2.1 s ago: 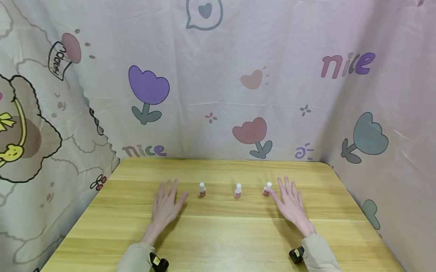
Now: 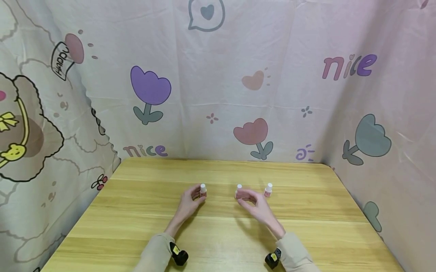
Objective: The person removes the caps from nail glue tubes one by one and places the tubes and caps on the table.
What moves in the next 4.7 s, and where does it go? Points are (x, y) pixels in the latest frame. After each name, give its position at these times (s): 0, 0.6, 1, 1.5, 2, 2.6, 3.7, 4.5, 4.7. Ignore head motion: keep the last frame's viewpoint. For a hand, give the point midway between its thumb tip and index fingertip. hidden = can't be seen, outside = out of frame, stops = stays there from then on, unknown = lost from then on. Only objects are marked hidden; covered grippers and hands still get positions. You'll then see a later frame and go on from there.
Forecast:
small nail glue bottle with pink label: (204, 193) (206, 195) (209, 197) (213, 199) (217, 202) (220, 204) stops
white nail glue cap with brush: (203, 187) (206, 189) (209, 190) (213, 192) (218, 195) (220, 198) stops
left hand: (199, 193) (203, 196) (206, 198) (210, 201) (214, 204) (217, 207) stops
right hand: (234, 198) (234, 199) (234, 200) (233, 201) (232, 201) (229, 202) (222, 202) (216, 204) (215, 205)

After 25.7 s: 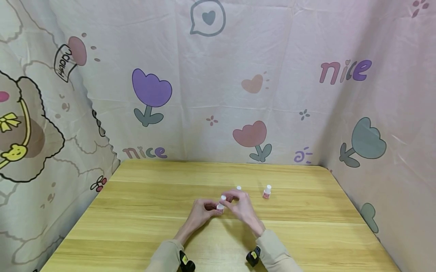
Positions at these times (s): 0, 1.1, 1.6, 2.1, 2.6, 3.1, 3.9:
small nail glue bottle with pink label: (220, 209) (220, 208) (220, 209) (220, 209) (219, 208) (218, 208) (210, 204)
white nail glue cap with brush: (223, 198) (229, 195) (232, 192) (235, 191) (233, 191) (232, 192) (229, 193)
left hand: (218, 212) (218, 213) (216, 213) (217, 213) (216, 213) (216, 213) (208, 208)
right hand: (216, 201) (223, 197) (228, 193) (231, 191) (230, 193) (228, 193) (223, 193)

